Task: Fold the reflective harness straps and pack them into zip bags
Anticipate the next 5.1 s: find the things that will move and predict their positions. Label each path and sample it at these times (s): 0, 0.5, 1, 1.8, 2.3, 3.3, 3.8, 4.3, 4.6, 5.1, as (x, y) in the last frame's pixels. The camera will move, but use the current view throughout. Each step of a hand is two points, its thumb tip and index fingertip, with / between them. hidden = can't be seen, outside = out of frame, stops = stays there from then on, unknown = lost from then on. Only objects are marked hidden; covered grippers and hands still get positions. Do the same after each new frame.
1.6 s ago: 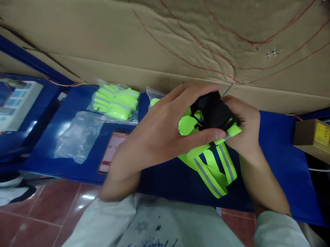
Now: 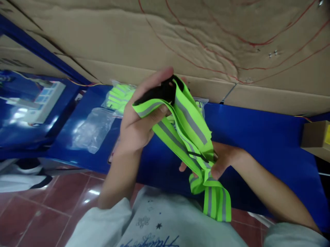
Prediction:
neon green reflective harness: (190, 139) (210, 152) (208, 153) (205, 151) (206, 151) (213, 146) (214, 145) (214, 145) (213, 147) (206, 144)
left hand: (176, 103)/(173, 71) (173, 145)/(174, 137) (169, 149)/(166, 143) (158, 149)/(159, 147) (158, 149)/(158, 144) (166, 149)/(168, 135) (168, 148)/(168, 136) (172, 148)/(169, 137) (173, 150)/(166, 135) (164, 146)/(163, 132)
right hand: (214, 184)/(184, 168) (225, 160)/(219, 152) (228, 154)/(210, 146) (176, 153)/(167, 143) (177, 155)/(171, 143) (186, 154)/(176, 141) (202, 161)/(188, 153) (199, 164)/(194, 156) (193, 161)/(191, 158) (191, 162)/(182, 154)

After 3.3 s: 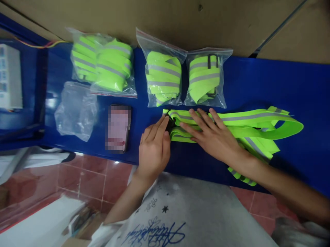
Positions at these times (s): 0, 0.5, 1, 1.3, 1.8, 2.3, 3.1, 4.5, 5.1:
neon green reflective harness: (235, 129) (235, 126) (235, 127) (233, 130) (223, 126) (217, 124) (216, 124) (198, 129) (197, 132)
left hand: (168, 135)/(169, 116) (171, 132)/(169, 116) (176, 132)/(171, 117) (177, 134)/(167, 115) (165, 131)/(162, 112) (172, 130)/(174, 108) (176, 125)/(165, 104) (153, 128)/(145, 106) (156, 129)/(149, 106)
right hand: (194, 137)/(181, 123) (215, 145)/(197, 137) (212, 149)/(204, 140) (203, 144)/(201, 141) (201, 146)/(190, 138) (197, 145)/(187, 128) (201, 144)/(193, 125) (255, 141)/(280, 115) (280, 131)/(269, 116)

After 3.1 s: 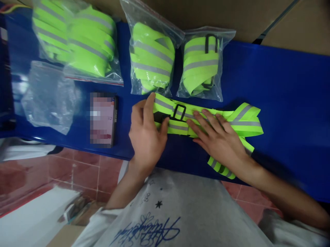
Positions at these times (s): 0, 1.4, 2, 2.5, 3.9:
neon green reflective harness: (211, 118) (191, 124) (190, 127) (184, 125) (192, 128)
left hand: (167, 118)/(155, 93) (142, 120)/(132, 95) (145, 122)/(136, 96) (146, 123)/(134, 95) (145, 123)/(139, 100)
right hand: (194, 139)/(186, 119) (250, 138)/(279, 110) (276, 128)/(266, 112) (280, 138)/(288, 115) (260, 124)/(255, 109)

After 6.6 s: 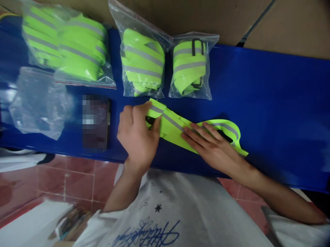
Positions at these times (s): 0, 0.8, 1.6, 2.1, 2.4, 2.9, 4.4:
neon green reflective harness: (186, 130) (192, 131) (192, 131) (187, 129) (183, 127) (182, 127) (179, 129)
left hand: (160, 118)/(150, 104) (176, 129)/(165, 106) (190, 140)/(192, 123) (181, 130)/(175, 109) (178, 129)/(172, 110) (175, 128)/(168, 107) (174, 129)/(163, 109)
right hand: (199, 146)/(182, 135) (194, 150)/(181, 138) (189, 152)/(182, 142) (204, 133)/(214, 112) (200, 133)/(204, 116) (211, 128)/(207, 125) (188, 149)/(194, 132)

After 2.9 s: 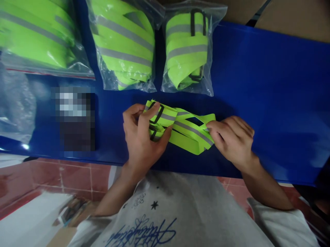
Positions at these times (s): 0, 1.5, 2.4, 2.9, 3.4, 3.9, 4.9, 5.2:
neon green reflective harness: (178, 127) (174, 129) (174, 128) (182, 131) (185, 136) (186, 135) (184, 157) (187, 166)
left hand: (170, 127)/(160, 105) (169, 129)/(154, 106) (172, 127)/(162, 105) (177, 126)/(174, 107) (191, 149)/(194, 133) (192, 144)/(192, 122) (186, 171)/(188, 142) (189, 172)/(189, 146)
right hand: (210, 128)/(206, 125) (184, 152)/(191, 133) (203, 141)/(192, 130) (199, 144)/(186, 135) (199, 151)/(189, 144) (204, 161)/(195, 154) (197, 170)/(185, 162) (190, 168)/(184, 159)

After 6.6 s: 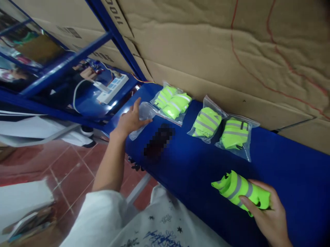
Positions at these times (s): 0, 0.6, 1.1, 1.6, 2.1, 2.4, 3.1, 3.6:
neon green reflective harness: (241, 191) (258, 193) (272, 203) (257, 197) (251, 190) (247, 193) (224, 181) (213, 176)
clear plastic zip bag: (142, 118) (211, 171) (217, 174) (222, 179) (223, 179) (222, 183) (222, 181) (219, 179)
left hand: (152, 119)/(139, 97) (212, 175)/(245, 175) (219, 177)/(253, 180) (237, 203)/(260, 177) (248, 199)/(266, 179) (245, 209)/(256, 178) (246, 201)/(256, 174) (243, 212)/(261, 173)
right hand: (241, 193)/(250, 182) (256, 194)/(264, 183) (261, 201)/(276, 192) (250, 200)/(258, 186) (245, 196)/(252, 179) (254, 200)/(249, 179) (244, 190)/(246, 189) (239, 200)/(231, 190)

